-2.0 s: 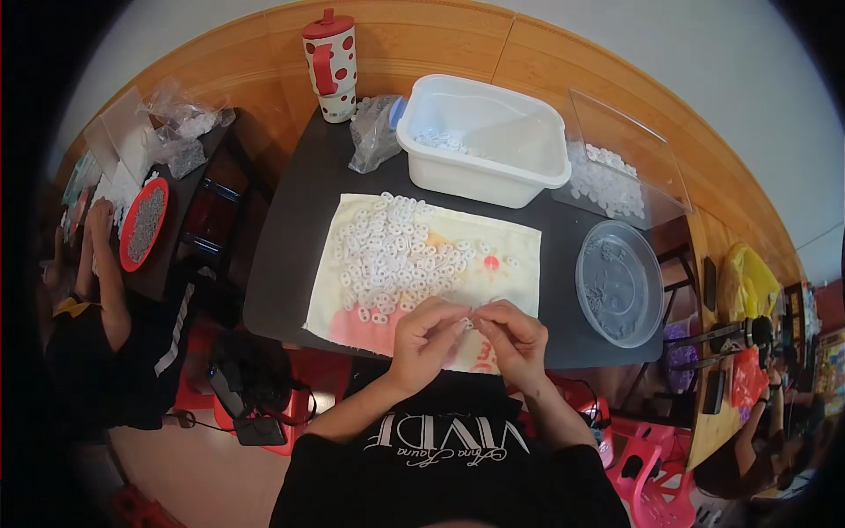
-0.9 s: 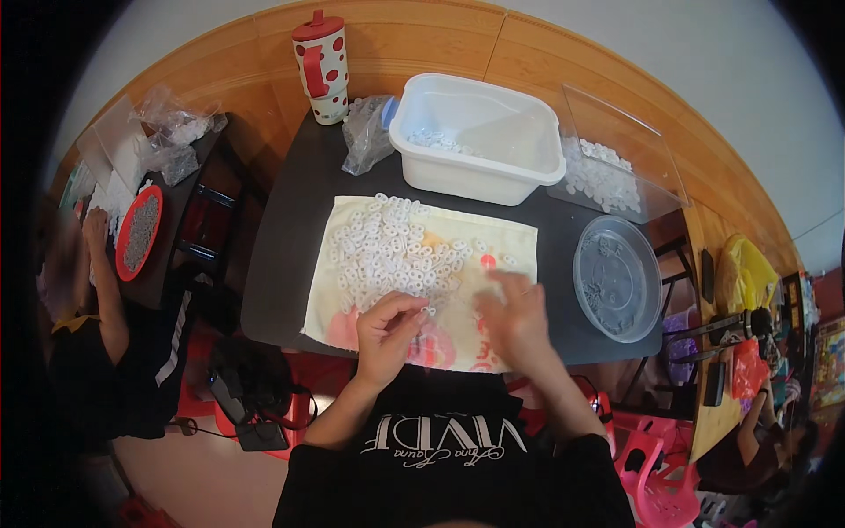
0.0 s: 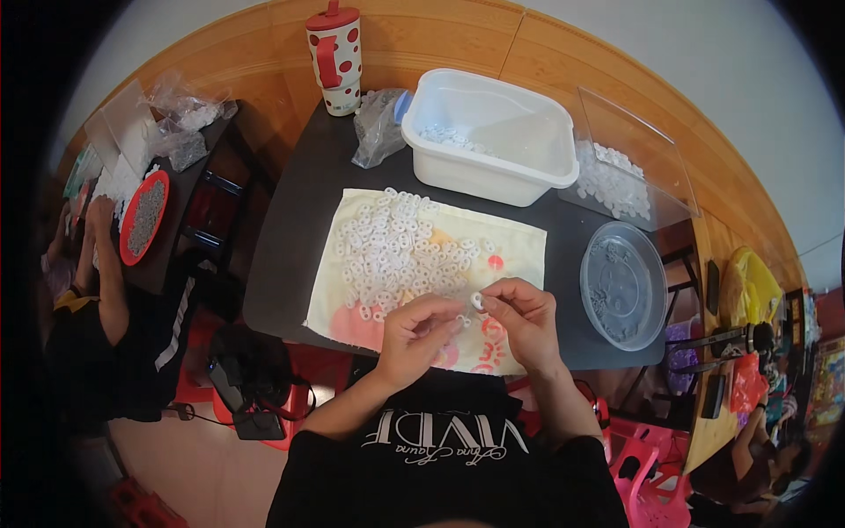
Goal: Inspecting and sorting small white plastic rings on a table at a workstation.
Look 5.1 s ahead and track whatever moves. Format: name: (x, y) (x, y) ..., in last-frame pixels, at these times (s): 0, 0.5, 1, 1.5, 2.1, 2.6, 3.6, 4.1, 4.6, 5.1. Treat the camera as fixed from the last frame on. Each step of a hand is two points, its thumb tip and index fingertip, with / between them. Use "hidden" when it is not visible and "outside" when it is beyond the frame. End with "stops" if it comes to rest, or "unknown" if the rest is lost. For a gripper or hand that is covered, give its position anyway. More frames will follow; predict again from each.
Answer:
small round white plastic ring: (478, 301) (475, 309) (474, 311) (472, 312) (471, 314) (471, 316) (469, 330) (462, 334) hidden hidden
left hand: (456, 328)/(463, 306) (458, 333)/(467, 308) (459, 333)/(469, 308) (460, 335)/(469, 320) (458, 334)/(467, 318) (458, 336)/(467, 322) (458, 341)/(468, 321) (452, 341)/(460, 327) (452, 344)/(462, 330) (445, 346)/(460, 333)
right hand: (484, 303)/(480, 295) (483, 313)/(475, 300) (481, 314)/(472, 304) (479, 317)/(478, 309) (476, 318)/(477, 312) (479, 320)/(478, 315) (472, 340)/(470, 330) (473, 339)/(470, 333) (480, 347)/(470, 338) (476, 352)/(466, 343)

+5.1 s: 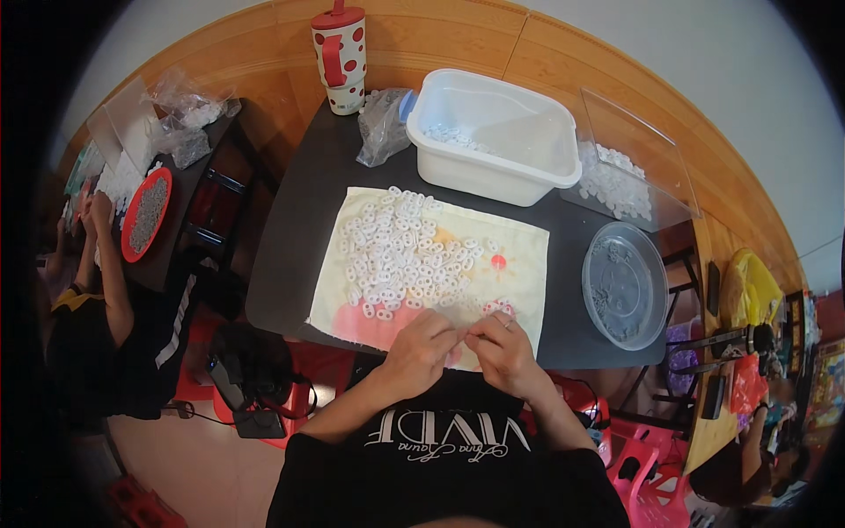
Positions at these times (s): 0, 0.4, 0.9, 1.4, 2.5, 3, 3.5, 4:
left hand: (449, 344)/(464, 331) (451, 351)/(460, 337) (448, 348)/(458, 336) (454, 346)/(465, 327) (448, 293)/(454, 268) (443, 288)/(449, 280) (437, 308)/(456, 295) (470, 318)/(478, 303)
right hand: (480, 350)/(470, 341) (477, 355)/(469, 346) (477, 359)/(468, 349) (671, 161)/(675, 161) outside (510, 325)/(513, 314) (510, 311)/(507, 303) (486, 316)/(487, 306)

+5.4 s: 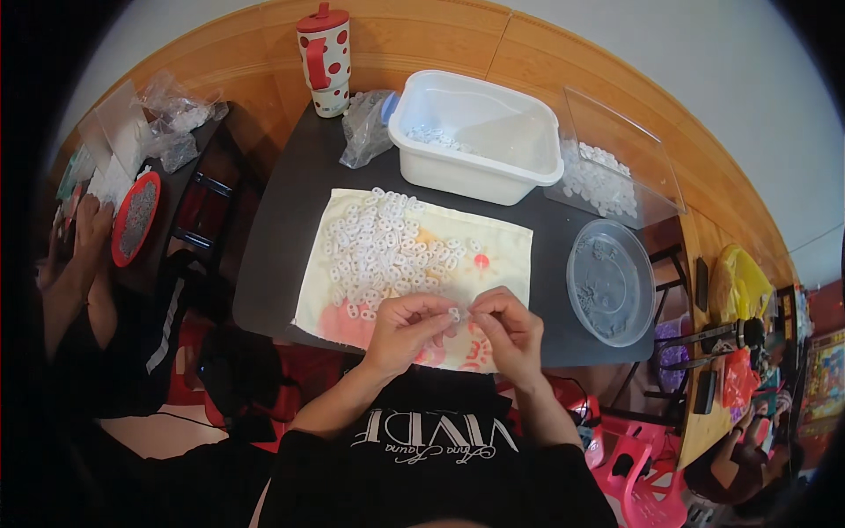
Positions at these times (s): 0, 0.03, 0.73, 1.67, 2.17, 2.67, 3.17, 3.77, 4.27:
small white two-hole plastic piece: (454, 314) (454, 314) (451, 320) (453, 320) (453, 319) (447, 315) (405, 296) (426, 303) (439, 305)
small round white plastic ring: (473, 244) (473, 244) (473, 244) (473, 244) (473, 244) (473, 244) (473, 244) (479, 263) (495, 273)
left hand: (446, 319)/(452, 307) (445, 319)/(452, 308) (445, 327)/(451, 318) (446, 325)/(451, 317) (446, 325)/(450, 317) (439, 322)/(444, 311) (403, 305)/(405, 290) (423, 312)/(428, 298) (434, 313)/(439, 299)
right hand: (487, 313)/(485, 310) (475, 317)/(472, 313) (459, 319)/(457, 318) (466, 315)/(464, 303) (464, 312)/(461, 310) (478, 309)/(477, 302) (484, 303)/(481, 294) (484, 269)/(482, 258) (496, 282)/(496, 274)

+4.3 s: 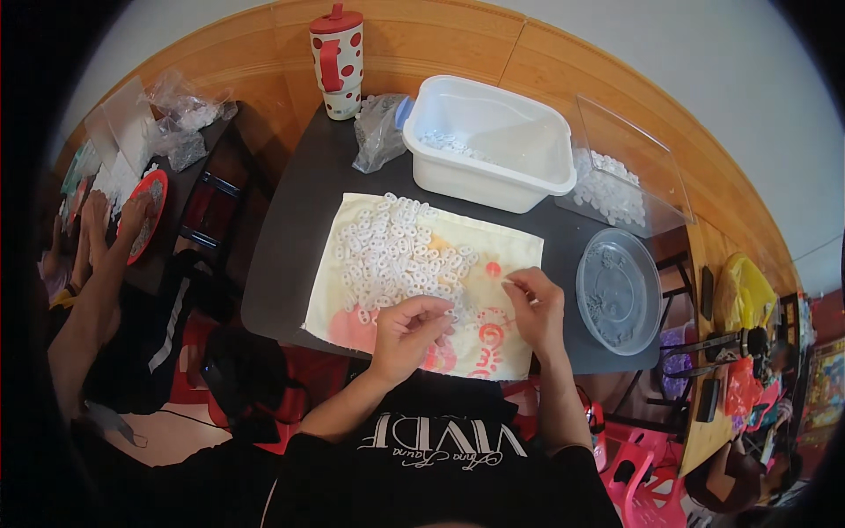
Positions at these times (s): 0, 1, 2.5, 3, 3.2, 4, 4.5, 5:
small white two-hole plastic piece: (450, 312) (458, 317) (463, 324) (461, 325) (462, 326) (458, 328) (456, 314) hidden
small round white plastic ring: (507, 281) (480, 314) (468, 325) (467, 325) (469, 323) (474, 320) (482, 307) hidden
left hand: (445, 320)/(451, 306) (452, 324)/(459, 308) (454, 331)/(461, 317) (456, 332)/(459, 322) (457, 333)/(460, 323) (456, 334)/(459, 322) (457, 326)/(464, 310) (465, 325)/(468, 313)
right hand: (507, 289)/(507, 282) (485, 312)/(472, 299) (474, 327)/(469, 319) (470, 333)/(469, 316) (472, 333)/(471, 315) (475, 331)/(474, 317) (491, 312)/(486, 304) (505, 316)/(502, 313)

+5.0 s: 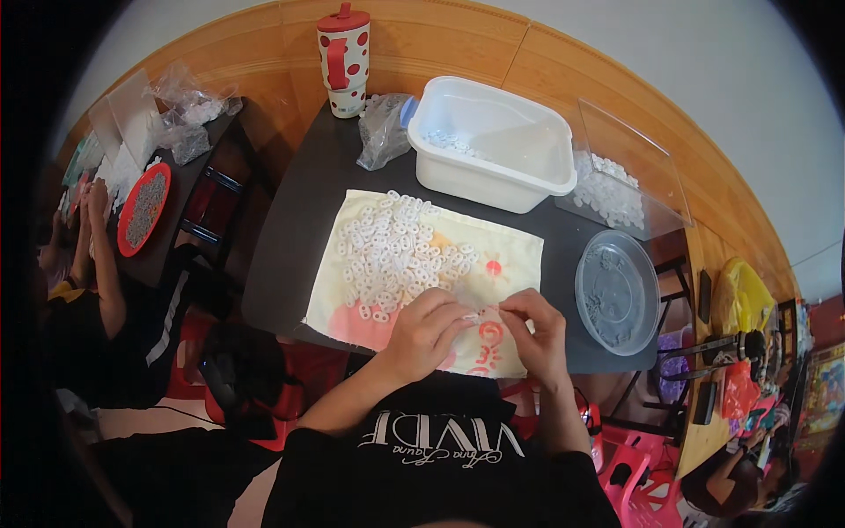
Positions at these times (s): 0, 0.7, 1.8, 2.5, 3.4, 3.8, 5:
left hand: (465, 323)/(468, 310) (453, 307)/(459, 293) (455, 312)/(458, 299) (464, 317)/(465, 305) (458, 331)/(474, 311) (461, 330)/(478, 314) (465, 339)/(480, 321)
right hand: (505, 314)/(502, 311) (514, 329)/(510, 323) (497, 336)/(493, 316) (505, 332)/(498, 321) (509, 343)/(501, 325) (505, 346)/(498, 326) (511, 341)/(501, 327)

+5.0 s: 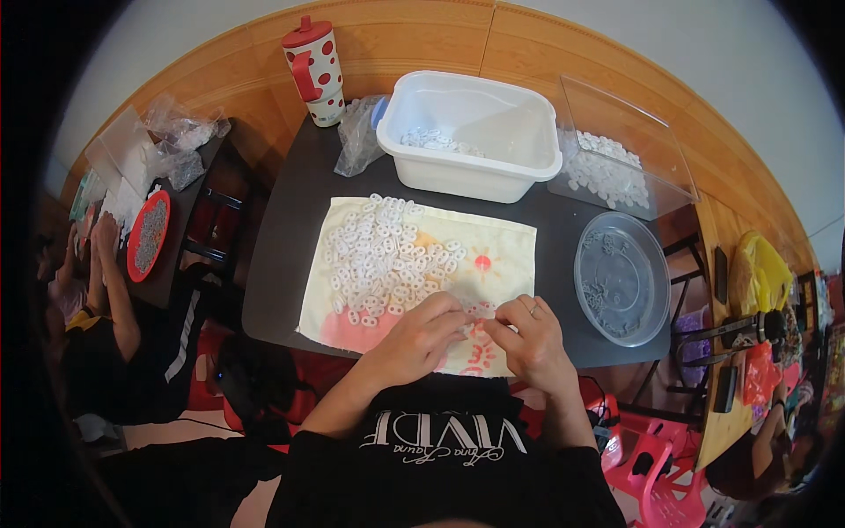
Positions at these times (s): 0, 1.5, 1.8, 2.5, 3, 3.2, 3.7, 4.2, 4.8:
left hand: (456, 338)/(470, 319) (455, 334)/(474, 316) (451, 314)/(462, 298) (452, 310)/(453, 305) (458, 327)/(465, 322) (458, 325)/(470, 312) (454, 320)/(462, 307) (453, 321)/(461, 309) (447, 317)/(453, 309)
right hand: (505, 338)/(492, 324) (489, 328)/(485, 326) (489, 313)/(485, 310) (518, 299)/(511, 288) (480, 323)/(474, 319) (482, 318)/(481, 312) (473, 319)/(472, 314) (469, 318)/(472, 313) (465, 324)/(467, 315)

